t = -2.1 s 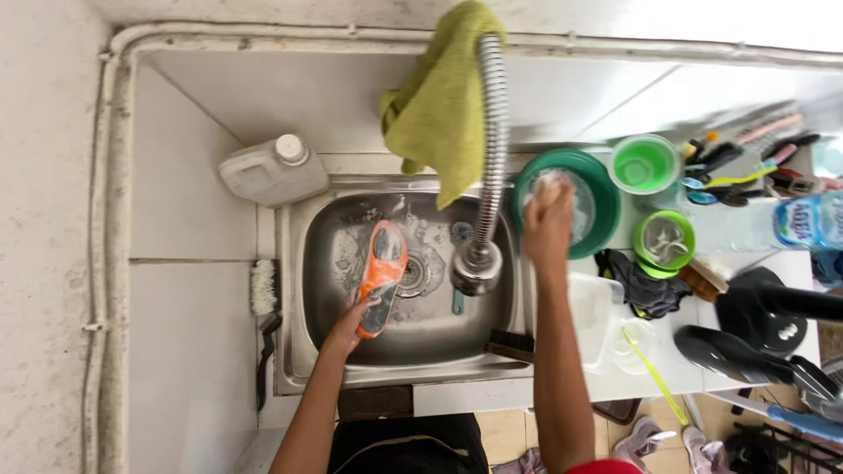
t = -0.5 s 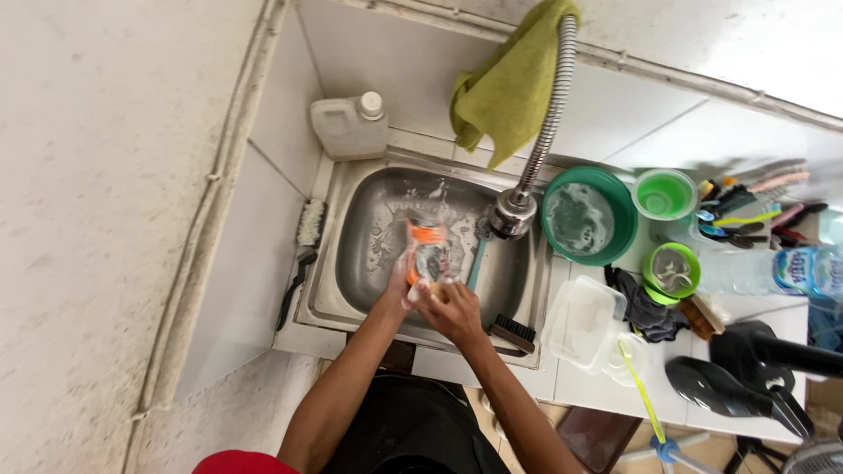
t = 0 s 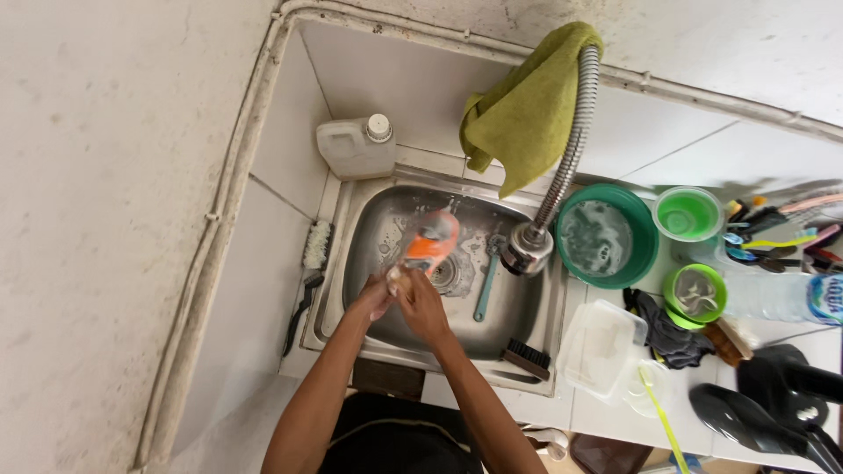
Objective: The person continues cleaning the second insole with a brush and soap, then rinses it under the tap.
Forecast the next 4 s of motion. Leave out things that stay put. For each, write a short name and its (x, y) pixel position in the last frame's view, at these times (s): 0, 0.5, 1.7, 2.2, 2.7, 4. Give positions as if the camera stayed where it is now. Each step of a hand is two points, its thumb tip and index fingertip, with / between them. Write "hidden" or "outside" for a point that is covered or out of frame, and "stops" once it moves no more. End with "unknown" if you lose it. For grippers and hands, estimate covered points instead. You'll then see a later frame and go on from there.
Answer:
orange and black insole: (424, 250) (417, 268) (418, 244) (417, 259) (420, 242) (421, 278)
wooden block scrub brush: (398, 278) (441, 225) (414, 292) (431, 296) (404, 287) hidden
left hand: (412, 262)/(421, 259) (414, 297)/(395, 284) (426, 272)/(437, 268) (421, 262)/(425, 260) (439, 256)/(453, 300) (406, 300)/(385, 276)
right hand: (393, 287)/(400, 263) (423, 238)/(420, 217) (423, 279)/(436, 264) (424, 299)/(432, 285) (388, 298)/(401, 278) (457, 263)/(457, 244)

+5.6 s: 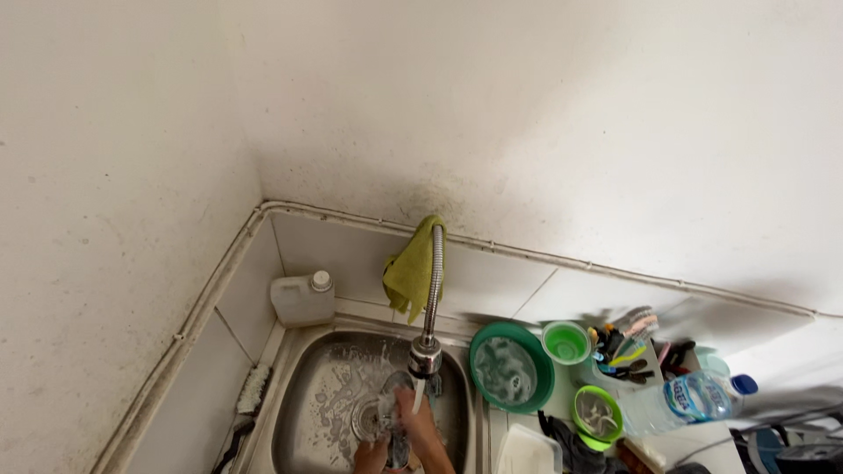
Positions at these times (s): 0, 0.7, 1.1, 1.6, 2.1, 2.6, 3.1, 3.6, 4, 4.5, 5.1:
wooden block scrub brush: hidden (410, 449) (410, 449) (407, 437) (405, 426) (404, 436) (403, 445) (329, 442) stops
teal long-handled brush: (422, 407) (422, 407) (422, 407) (422, 407) hidden hidden hidden hidden (417, 472) (411, 473) (414, 440)
left hand: (392, 427)/(383, 452) (389, 435)/(380, 422) (395, 440)/(379, 434) (393, 455)/(379, 425) (398, 425)/(394, 428) (413, 411)/(418, 407) (406, 384)/(419, 397) (391, 439)/(382, 414) (431, 418)/(429, 421) (415, 409)/(417, 419) (405, 462)/(390, 450)
right hand: (395, 387)/(402, 408) (399, 414)/(394, 414) (393, 399)/(393, 435) (394, 446)/(401, 434) (394, 435)/(404, 418) (402, 435)/(405, 451) (390, 412)/(400, 426) (427, 426)/(433, 429) outside (399, 398)/(393, 402) outside/(419, 450)

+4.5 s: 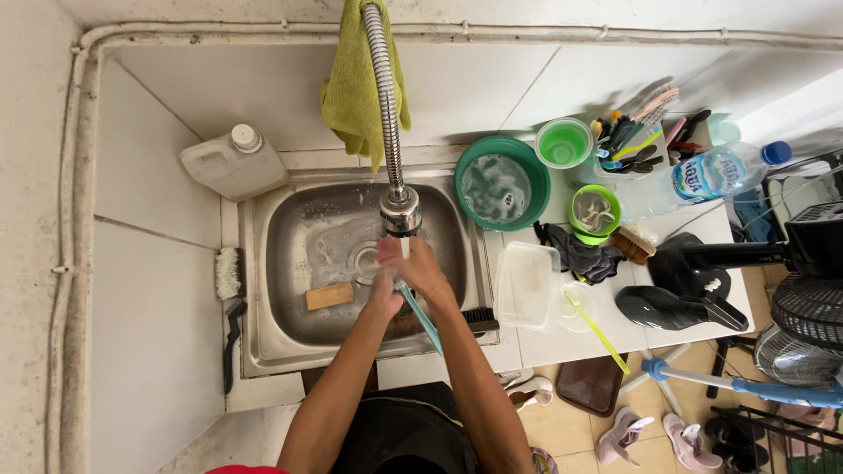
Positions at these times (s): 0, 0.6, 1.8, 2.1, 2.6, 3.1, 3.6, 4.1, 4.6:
teal long-handled brush: (415, 308) (413, 277) (403, 271) (415, 270) (433, 268) (415, 274) (412, 279) (408, 283) (426, 241)
left hand: (407, 251)/(411, 259) (408, 296)/(392, 288) (398, 292)/(386, 272) (403, 294)/(388, 280) (409, 291)/(386, 276) (407, 290)/(390, 280) (408, 293)/(383, 276) (404, 292)/(388, 276) (396, 297)/(389, 270)
right hand: (385, 250)/(381, 253) (417, 310)/(419, 284) (405, 305)/(402, 275) (402, 299)/(410, 295) (421, 273)/(424, 282) (412, 304)/(417, 302) (426, 269)/(433, 274) (408, 313)/(413, 319) (418, 272)/(423, 273)

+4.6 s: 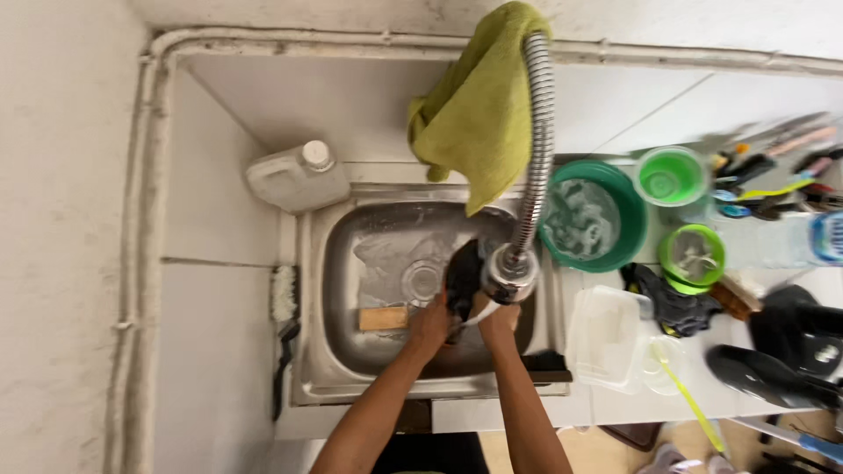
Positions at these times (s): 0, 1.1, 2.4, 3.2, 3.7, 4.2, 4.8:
teal long-handled brush: (489, 267) (459, 303) (458, 299) (488, 270) (460, 302) (485, 267) (470, 282)
left hand: (449, 322)/(441, 291) (450, 324)/(443, 309) (445, 314)/(443, 307) (460, 321)/(439, 301) (454, 323)/(441, 314) (464, 320)/(440, 309) (457, 314)/(442, 306)
right hand: (480, 303)/(483, 302) (465, 341)/(457, 302) (467, 331)/(460, 301) (488, 291)/(483, 281) (464, 335)/(465, 334) (486, 296)/(492, 290) (476, 311)/(475, 285)

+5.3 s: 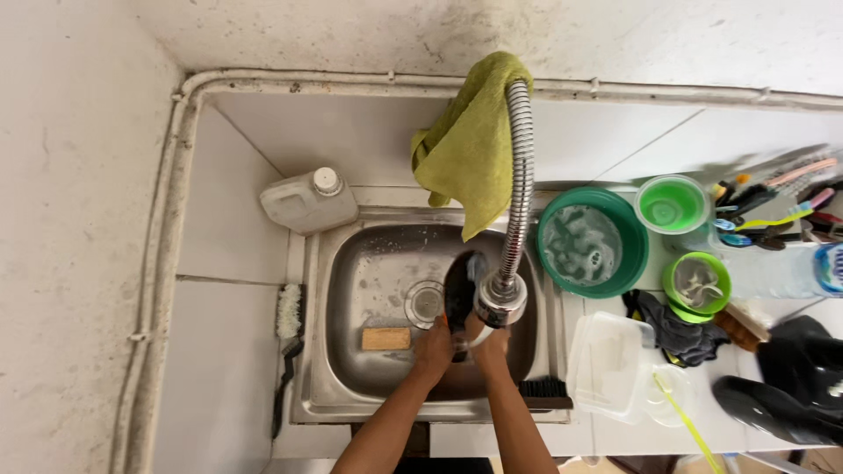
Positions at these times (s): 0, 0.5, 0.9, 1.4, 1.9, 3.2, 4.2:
orange and black insole: (462, 298) (463, 300) (458, 301) (458, 299) (459, 304) (456, 304) (463, 315)
teal long-handled brush: (477, 283) (472, 295) (467, 306) (460, 322) (465, 324) (470, 340) hidden
left hand: (451, 336)/(439, 314) (466, 335)/(440, 315) (468, 335)/(439, 319) (452, 341)/(438, 320) (467, 343)/(446, 313) (451, 282)/(452, 268) (445, 309)/(461, 306)
right hand: (473, 321)/(481, 316) (476, 323)/(495, 320) (478, 337)/(480, 343) (465, 358)/(469, 363) (466, 357)/(473, 356) (475, 368)/(466, 361) (467, 344)/(476, 324)

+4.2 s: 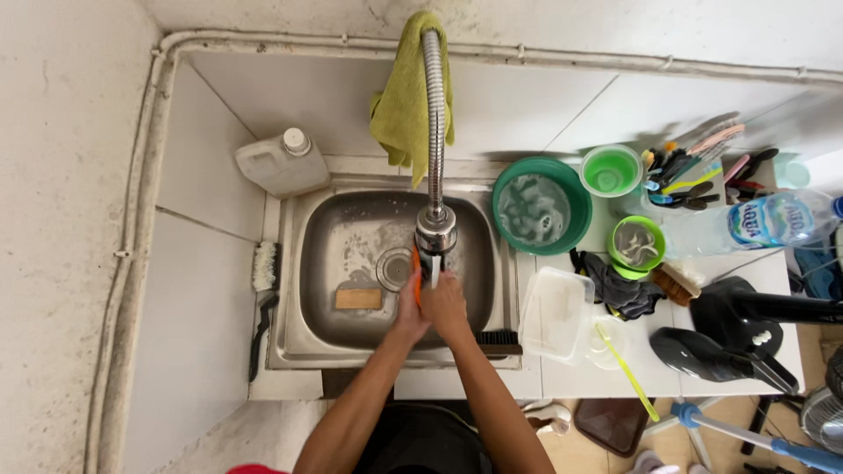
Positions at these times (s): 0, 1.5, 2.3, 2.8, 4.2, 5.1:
orange and black insole: (424, 270) (414, 280) (421, 281) (431, 280) (414, 260) (411, 300)
left hand: (407, 264)/(423, 263) (414, 278)/(395, 260) (393, 258)/(410, 280) (429, 293)/(427, 284) (444, 287)/(431, 254) (432, 281)/(430, 271)
right hand: (428, 296)/(438, 281) (398, 335)/(403, 310) (448, 270)/(443, 269) (399, 315)/(403, 328) (424, 257)/(433, 269) (426, 235)/(427, 230)

